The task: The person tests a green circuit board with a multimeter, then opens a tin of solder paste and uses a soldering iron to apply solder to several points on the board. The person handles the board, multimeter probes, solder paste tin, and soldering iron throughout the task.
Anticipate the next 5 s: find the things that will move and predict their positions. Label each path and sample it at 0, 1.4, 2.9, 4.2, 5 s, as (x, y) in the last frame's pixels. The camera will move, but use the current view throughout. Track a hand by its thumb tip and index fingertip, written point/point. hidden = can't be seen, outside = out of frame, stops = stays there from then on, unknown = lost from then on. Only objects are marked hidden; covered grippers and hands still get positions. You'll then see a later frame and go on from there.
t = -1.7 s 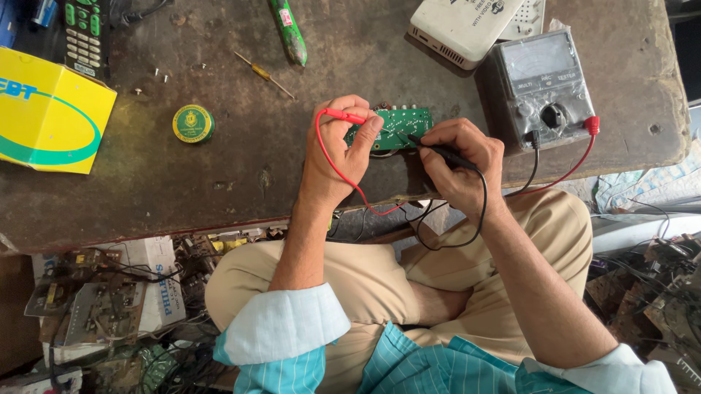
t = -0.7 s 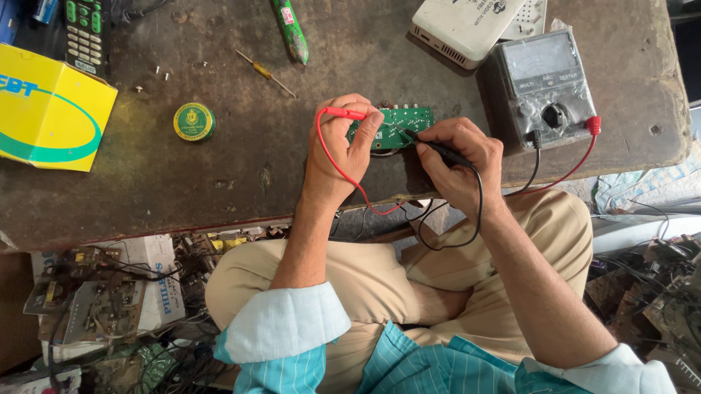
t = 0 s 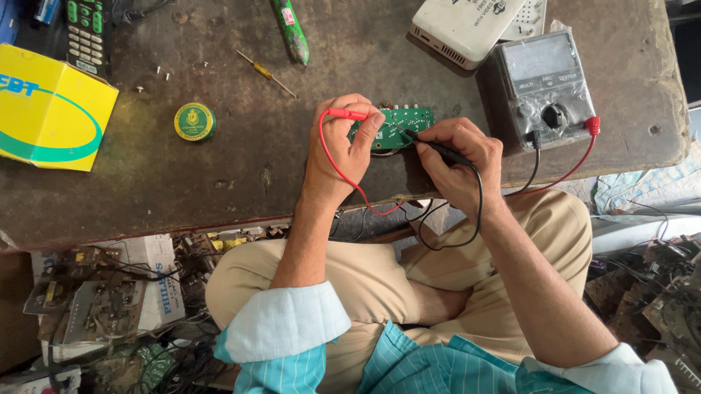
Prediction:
left hand: (382, 116)/(375, 115) (324, 164)/(338, 186) (390, 292)/(385, 296) (406, 251)/(398, 247) (412, 265)/(411, 261)
right hand: (424, 144)/(426, 138) (481, 132)/(473, 120) (418, 260)/(429, 252) outside (660, 291)/(669, 278)

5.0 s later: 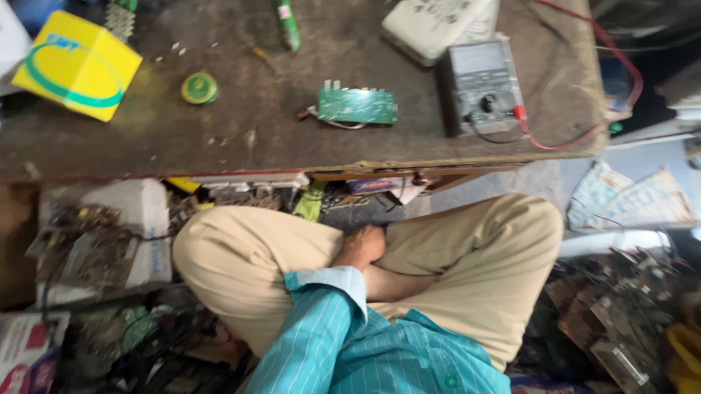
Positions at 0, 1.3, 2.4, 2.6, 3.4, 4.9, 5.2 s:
wooden drawer with tools: (414, 175) (423, 170) (434, 200) stops
left hand: (380, 237)/(382, 238) (383, 210)/(384, 200) (327, 197)/(324, 191) (327, 192)/(325, 187) (328, 194)/(326, 189) (319, 178)/(316, 173) (222, 89)/(173, 62)
right hand: (610, 275)/(620, 264) (402, 214)/(405, 194) (400, 217)/(401, 212) (374, 214)/(365, 205) (376, 214)/(376, 207) (418, 96)/(425, 93) (466, 163)/(472, 145)

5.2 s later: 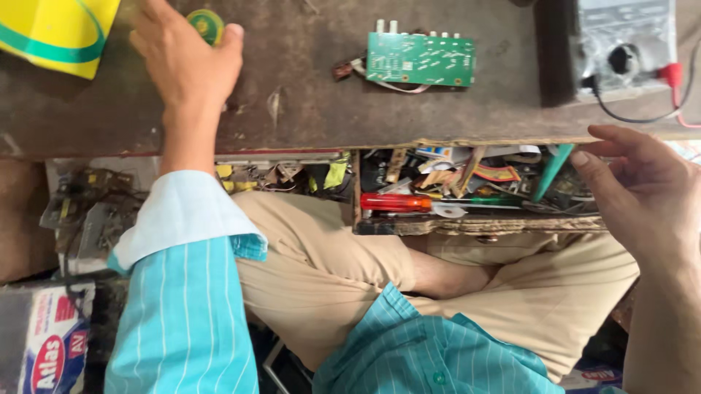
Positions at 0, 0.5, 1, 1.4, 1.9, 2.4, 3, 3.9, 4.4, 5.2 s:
round green solder paste tin: (204, 27) (226, 88) (248, 173) (443, 180) (525, 180) (554, 187) (541, 185) (481, 154) stops
green and yellow tin lid: (204, 25) (226, 84) (249, 174) (443, 184) (522, 179) (550, 184) (537, 182) (478, 150) stops
small yellow-handled screwdriver: (310, 5) (310, 5) (433, 73) (539, 130) (594, 152) (610, 153) (590, 147) (544, 181) (527, 212) (499, 187)
left hand: (230, 28)/outside (241, 90)/(215, 77) (267, 172)/(258, 157) (456, 201)/(422, 169) (513, 185)/(487, 151) (510, 193)/(491, 139) (506, 203)/(486, 147) (447, 153)/(437, 132) (452, 154)/(435, 140) (460, 151)/(431, 135)
right hand: (580, 157)/(593, 130) (367, 109)/(364, 78) unknown

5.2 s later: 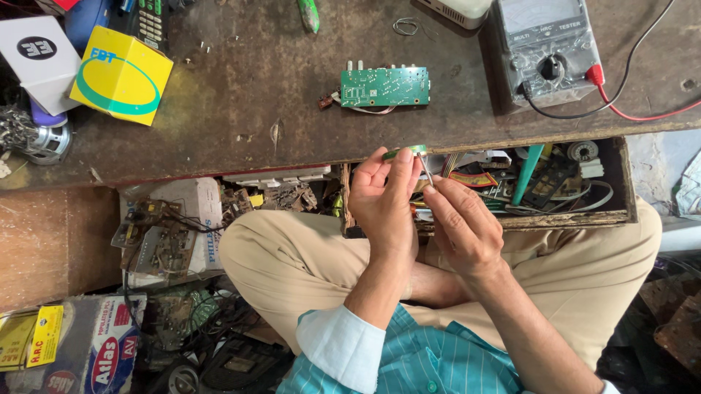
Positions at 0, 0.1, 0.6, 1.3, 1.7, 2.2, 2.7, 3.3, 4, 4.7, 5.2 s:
round green solder paste tin: (405, 153) (406, 152) (404, 151) (396, 138) (395, 141) (428, 178) (442, 190) (445, 194) (404, 170) (418, 154) (421, 155)
green and yellow tin lid: (405, 151) (406, 150) (404, 149) (396, 136) (395, 139) (431, 178) (445, 189) (447, 194) (405, 167) (419, 152) (421, 153)
small yellow-handled screwdriver: (430, 181) (431, 180) (500, 151) (436, 161) (439, 167) (457, 197) (457, 197) (457, 197) (457, 197) (477, 188) (462, 194)
left hand: (404, 157)/(388, 148) (405, 156)/(390, 146) (404, 153)/(386, 136) (397, 143)/(380, 132) (397, 148)/(378, 131) (415, 171)/(420, 154) (434, 200)/(436, 171) (439, 203)/(439, 180) (402, 183)/(399, 150) (400, 152)/(410, 147) (417, 158)/(412, 150)
right hand: (439, 202)/(432, 186) (437, 201)/(432, 185) (484, 156)/(472, 153) (442, 176)/(444, 159) (444, 184)/(441, 168) (449, 206)/(442, 149) (451, 218)/(434, 165) (452, 223)/(434, 173) (475, 191)/(464, 171) (475, 196)/(480, 180) (458, 197)/(468, 192)

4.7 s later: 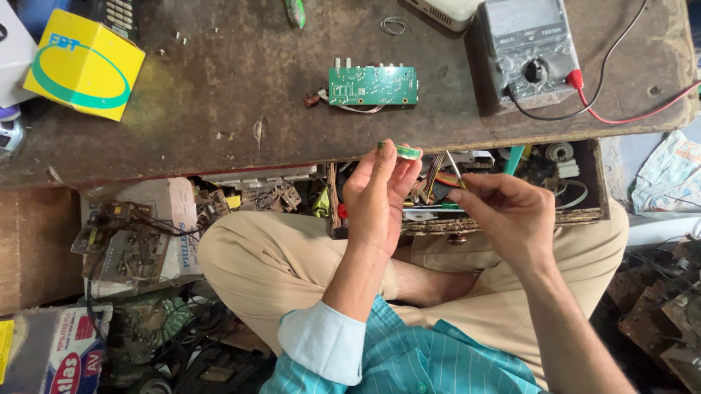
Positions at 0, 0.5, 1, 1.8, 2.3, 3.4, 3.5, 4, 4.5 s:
round green solder paste tin: (404, 152) (407, 153) (408, 156) (406, 156) (405, 151) (439, 200) (440, 201) (423, 170) (429, 186)
green and yellow tin lid: (405, 150) (407, 150) (408, 154) (406, 154) (405, 148) (443, 200) (444, 202) (460, 172) hidden
small yellow-handled screwdriver: (462, 185) (449, 191) (445, 192) (452, 185) (442, 182) hidden hidden hidden hidden
left hand: (386, 150)/(396, 145) (404, 155)/(398, 148) (413, 161)/(394, 148) (407, 160)/(393, 146) (408, 156)/(392, 143) (429, 194)/(434, 179) (430, 196)/(437, 181) (419, 190)/(407, 137) (433, 215)/(412, 144)
right hand: (458, 193)/(463, 178) (443, 195)/(453, 190) (439, 195)/(449, 189) (456, 196)/(458, 182) (442, 193)/(444, 178) (447, 226)/(426, 177) (449, 227)/(426, 180) (498, 175)/(464, 141) (519, 162)/(430, 152)

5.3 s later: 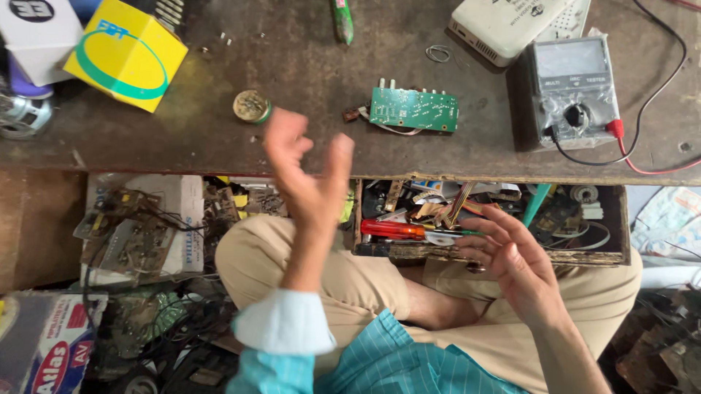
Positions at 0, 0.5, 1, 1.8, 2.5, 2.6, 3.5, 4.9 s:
wooden drawer with tools: (491, 221) (491, 221) (491, 221) (491, 221) (478, 184) (481, 187) (481, 187) hidden
small coil of solder wire: (438, 54) (438, 54) (454, 46) (400, 214) (284, 238) (271, 251) (259, 257) hidden
yellow soldering iron: hidden hidden hidden hidden hidden hidden (470, 216) (418, 166)
left hand: (342, 145)/(291, 118) (526, 308)/(503, 213) (426, 247)/(437, 224) (411, 204)/(415, 199) (280, 233)/(283, 228) (262, 243)/(268, 240) (245, 249)/(254, 245) (260, 236)/(268, 231)
right hand: (512, 245)/(487, 205) (498, 156)/(504, 111) (463, 62)/(470, 71) (505, 252)/(508, 256) (493, 187)/(487, 192) (494, 187)/(487, 188) (480, 238)/(477, 225) (446, 202)/(427, 175)

